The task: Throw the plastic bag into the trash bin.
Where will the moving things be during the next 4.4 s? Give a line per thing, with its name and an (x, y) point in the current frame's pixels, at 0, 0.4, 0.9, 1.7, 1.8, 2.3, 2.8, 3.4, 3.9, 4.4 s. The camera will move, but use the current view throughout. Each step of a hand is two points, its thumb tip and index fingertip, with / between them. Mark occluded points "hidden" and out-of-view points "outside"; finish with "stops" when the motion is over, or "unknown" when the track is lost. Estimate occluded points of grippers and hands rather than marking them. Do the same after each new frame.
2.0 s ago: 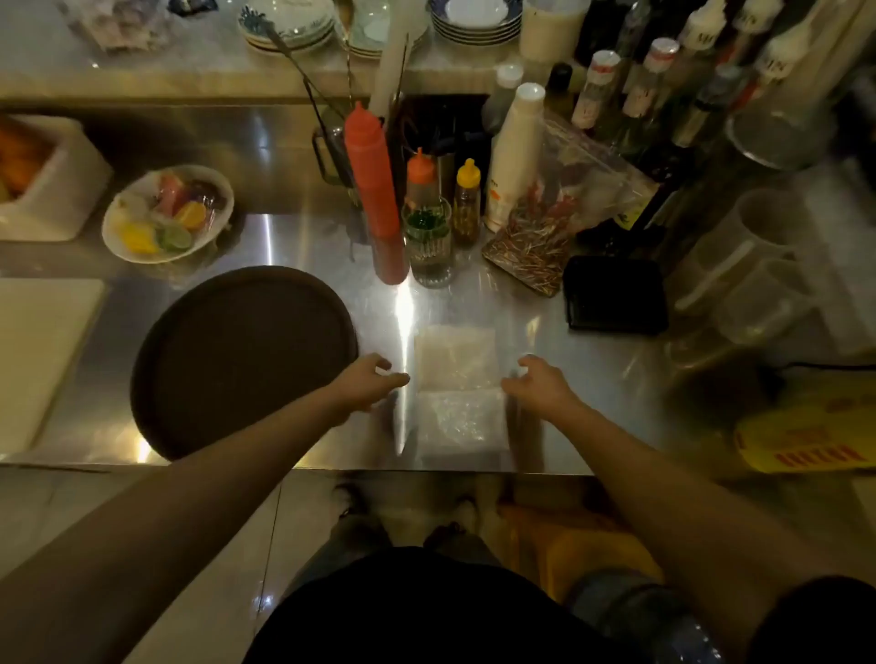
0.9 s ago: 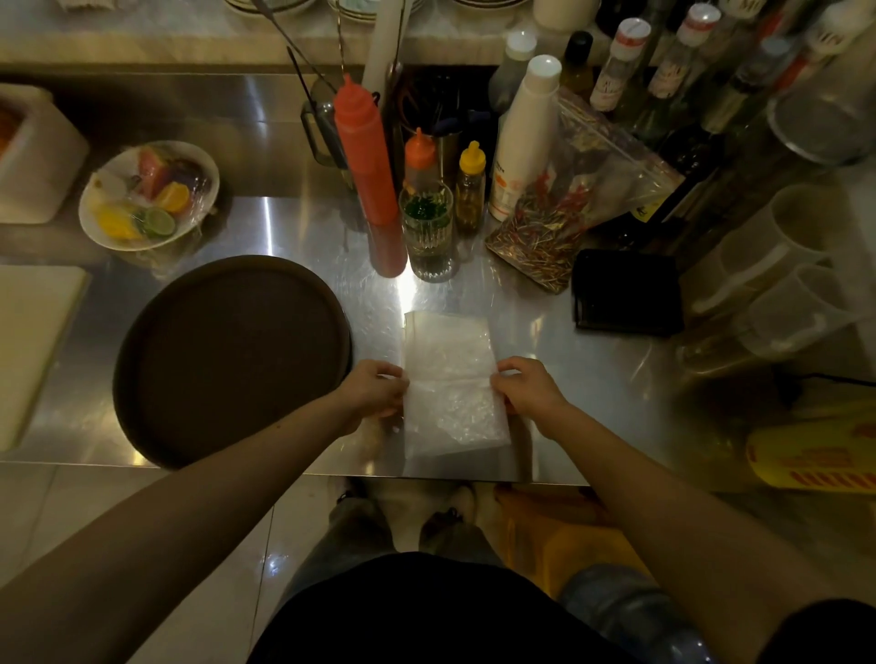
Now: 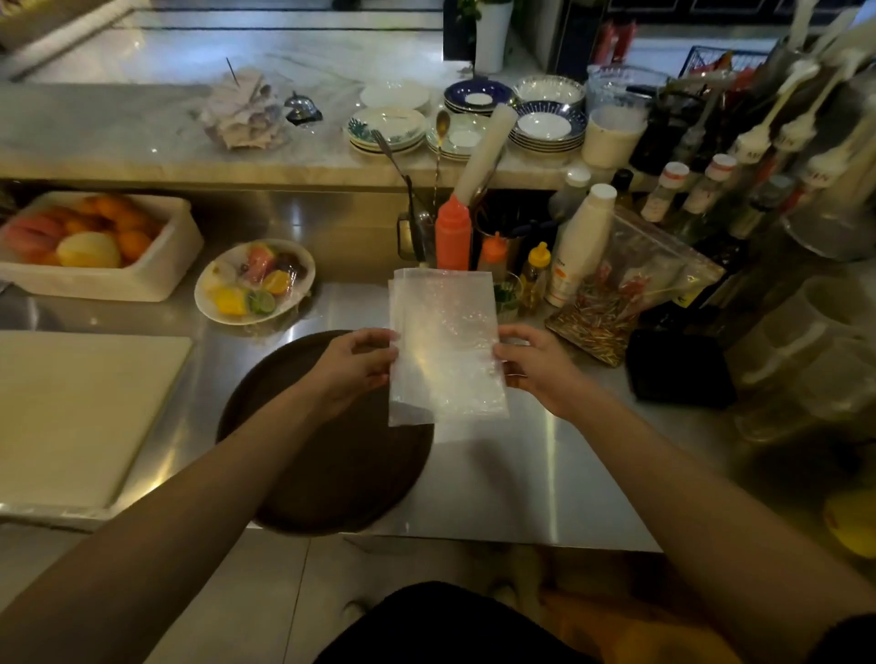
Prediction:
clear plastic bag: (446, 345) (374, 302) (372, 307) (380, 335) (381, 335) (388, 357) (380, 323) (306, 311) (80, 383) outside
left hand: (394, 354)/(398, 338) (317, 314)/(319, 295) (297, 301)/(301, 293) (313, 310)/(315, 303) (319, 313)/(318, 299) (376, 335)/(382, 330) (338, 313)/(350, 297) (234, 329)/(256, 317) outside outside
right hand: (492, 350)/(485, 337) (431, 313)/(420, 288) (426, 285)/(412, 271) (419, 299)/(412, 286) (421, 301)/(412, 283) (395, 293)/(389, 256) (392, 276)/(392, 262) (318, 270)/(317, 259) (90, 379)/(90, 350) outside

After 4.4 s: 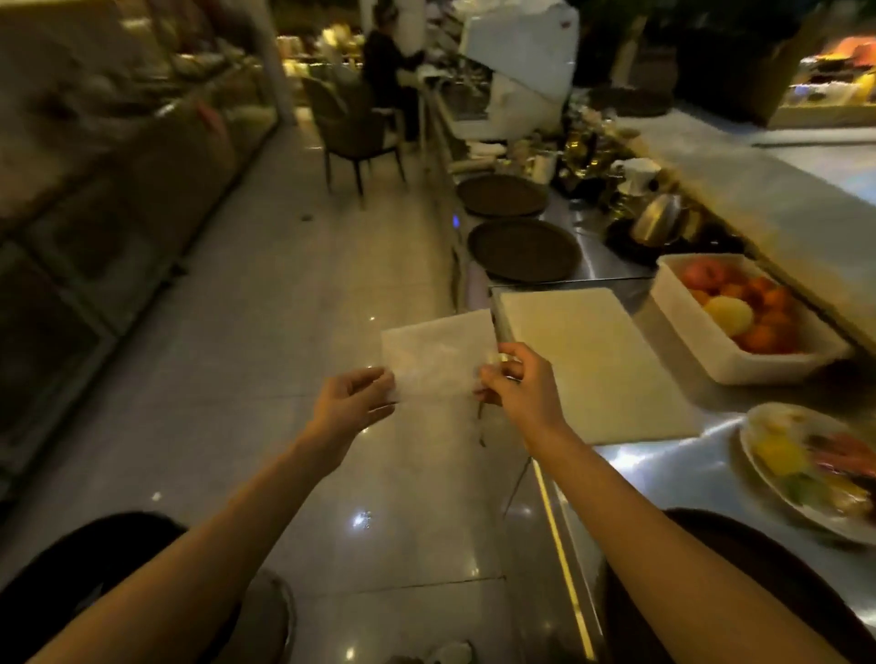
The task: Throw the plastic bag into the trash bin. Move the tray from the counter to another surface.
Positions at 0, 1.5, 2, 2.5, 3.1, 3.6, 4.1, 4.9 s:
clear plastic bag: (439, 356) (2, 607) (58, 596) (52, 655) (52, 655) (52, 655) hidden hidden
left hand: (390, 377)/(399, 378) outside outside outside outside (42, 490)/(62, 461) (431, 515)/(442, 467) (739, 605)/(745, 564)
right hand: (484, 371)/(488, 351) outside (57, 567)/(42, 557) (64, 565)/(89, 541) outside (119, 473)/(147, 428) (516, 557)/(559, 512) outside

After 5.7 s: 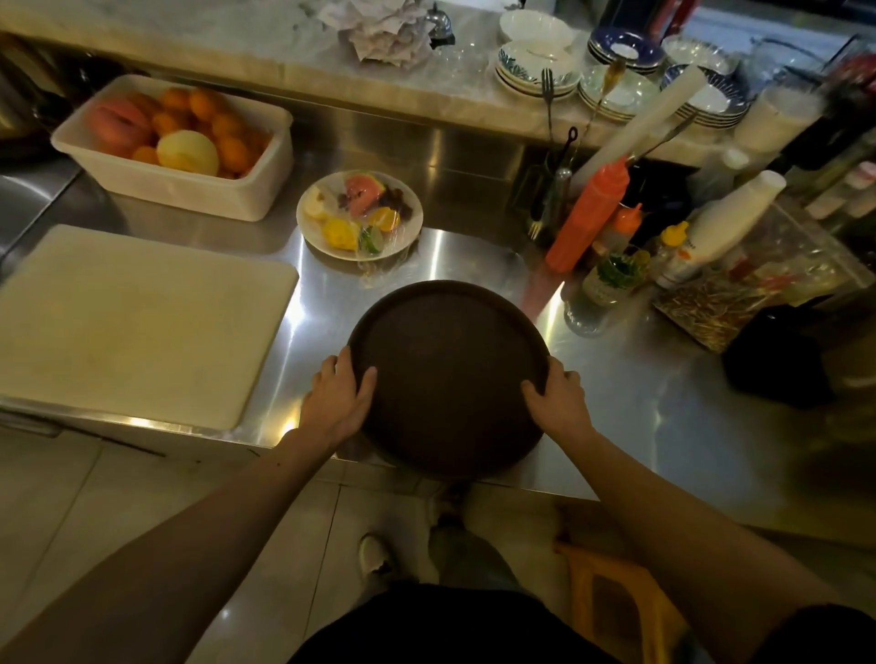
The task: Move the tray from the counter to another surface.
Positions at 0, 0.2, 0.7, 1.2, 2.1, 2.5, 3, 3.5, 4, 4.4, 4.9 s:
round brown serving tray: (449, 379) (450, 381) (446, 390) (447, 370) (273, 350) outside outside outside outside outside outside
left hand: (377, 367)/(355, 352) (380, 367)/(354, 354) (368, 370)/(347, 371) (360, 350)/(340, 348) (104, 404)/(54, 405) outside outside outside outside outside outside
right hand: (524, 380)/(548, 361) (529, 380)/(551, 368) (521, 380)/(546, 374) (529, 345)/(555, 337) (356, 292)/(384, 264) (33, 421)/(82, 369) outside outside outside outside outside

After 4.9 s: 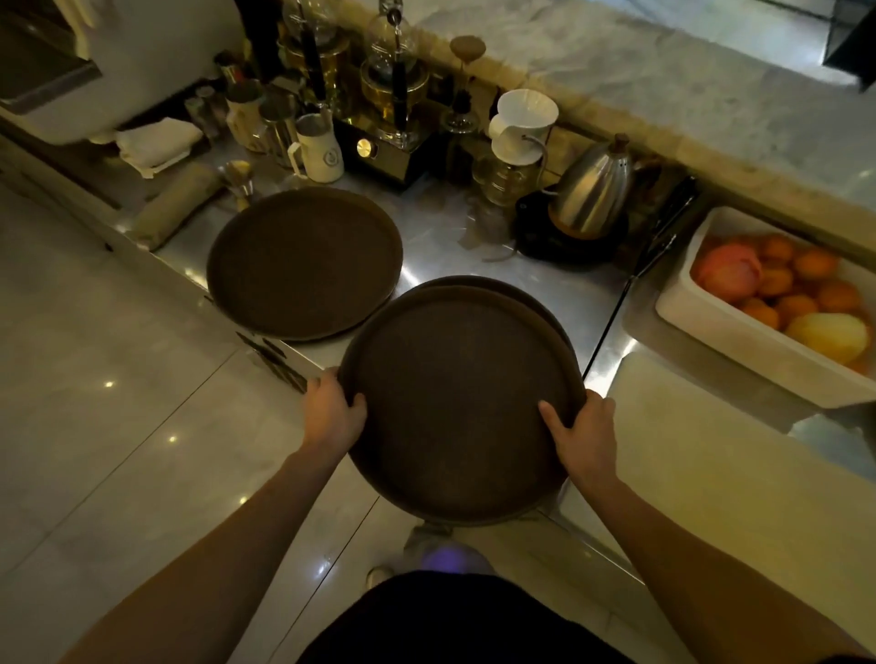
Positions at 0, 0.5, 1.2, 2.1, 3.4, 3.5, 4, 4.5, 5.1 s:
round brown serving tray: (460, 404) (477, 382) (471, 378) (475, 369) stops
left hand: (360, 394)/(341, 372) (384, 376)/(366, 361) (387, 372)/(368, 360) (381, 354)/(358, 327) (165, 288)/(151, 266) (179, 273)/(165, 253) (231, 244)/(215, 229) (244, 252)/(219, 232) (242, 234)/(225, 205)
right hand: (543, 400)/(577, 397) (553, 378)/(581, 378) (545, 377)/(575, 379) (528, 363)/(550, 344) (302, 267)/(328, 235) (320, 257)/(347, 229) (372, 259)/(403, 243) (352, 262)/(396, 254) (354, 263)/(404, 259)

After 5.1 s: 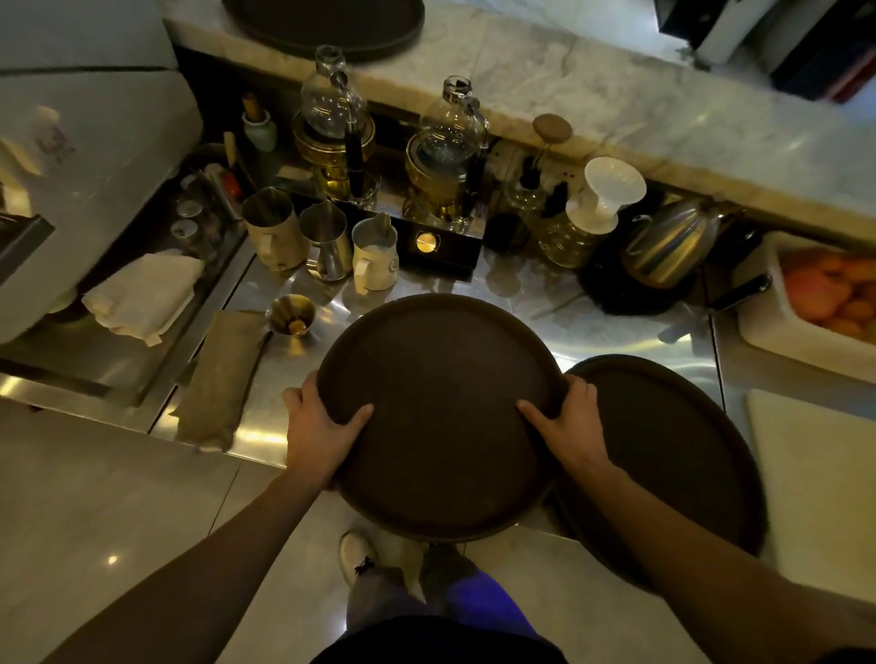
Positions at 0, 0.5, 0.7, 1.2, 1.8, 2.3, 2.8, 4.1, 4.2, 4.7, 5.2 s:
round brown serving tray: (441, 416) (565, 445) (638, 475) (659, 487) (637, 477) (646, 482) (637, 480) (648, 465) (656, 458) (716, 377) (681, 184)
left hand: (377, 408)/(326, 371) (504, 422)/(453, 370) (579, 449)/(528, 393) (605, 461)/(558, 413) (580, 447)/(545, 408) (595, 456)/(563, 415) (554, 446)/(541, 424) (600, 452)/(547, 403) (607, 440)/(553, 393) (645, 381)/(587, 320) (565, 178)/(456, 88)
right hand: (523, 404)/(564, 379) (656, 456)/(703, 433) (733, 488)/(771, 472) (751, 505)/(782, 485) (723, 506)/(755, 492) (736, 507)/(767, 494) (728, 504)/(760, 489) (743, 485)/(755, 484) (756, 477)/(769, 474) (831, 380)/(850, 357) (818, 165)/(838, 140)

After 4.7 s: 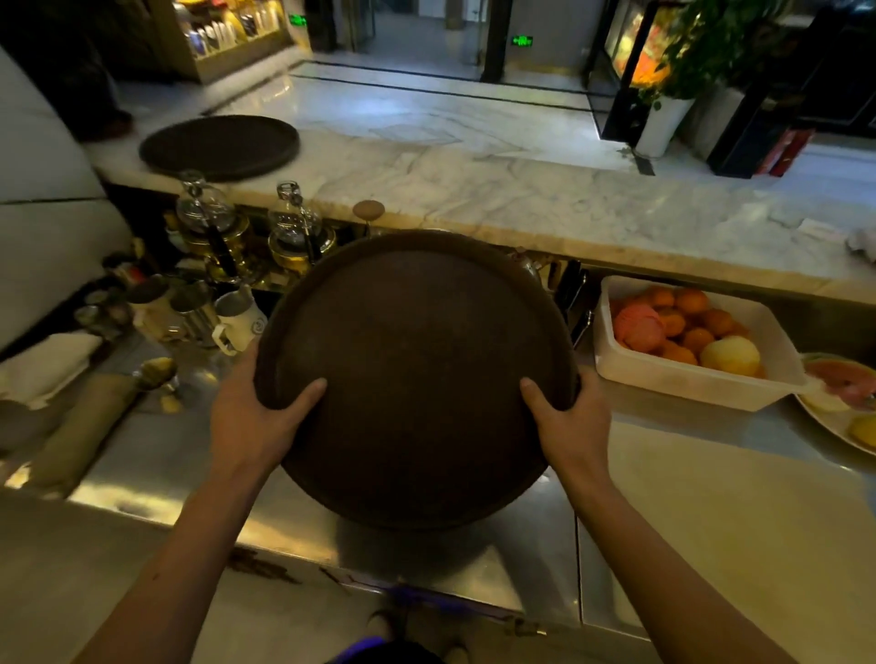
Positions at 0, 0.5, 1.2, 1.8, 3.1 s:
round brown serving tray: (416, 379) (300, 224) (179, 39) (215, 109) (217, 137)
left hand: (325, 380)/(279, 334) (184, 224)/(105, 177) (91, 23)/(53, 4) (153, 102)/(132, 97) (168, 139)/(148, 132)
right hand: (524, 376)/(556, 357) (411, 203)/(447, 187) (256, 24)/(297, 25) (267, 98)/(293, 101) (275, 127)/(289, 130)

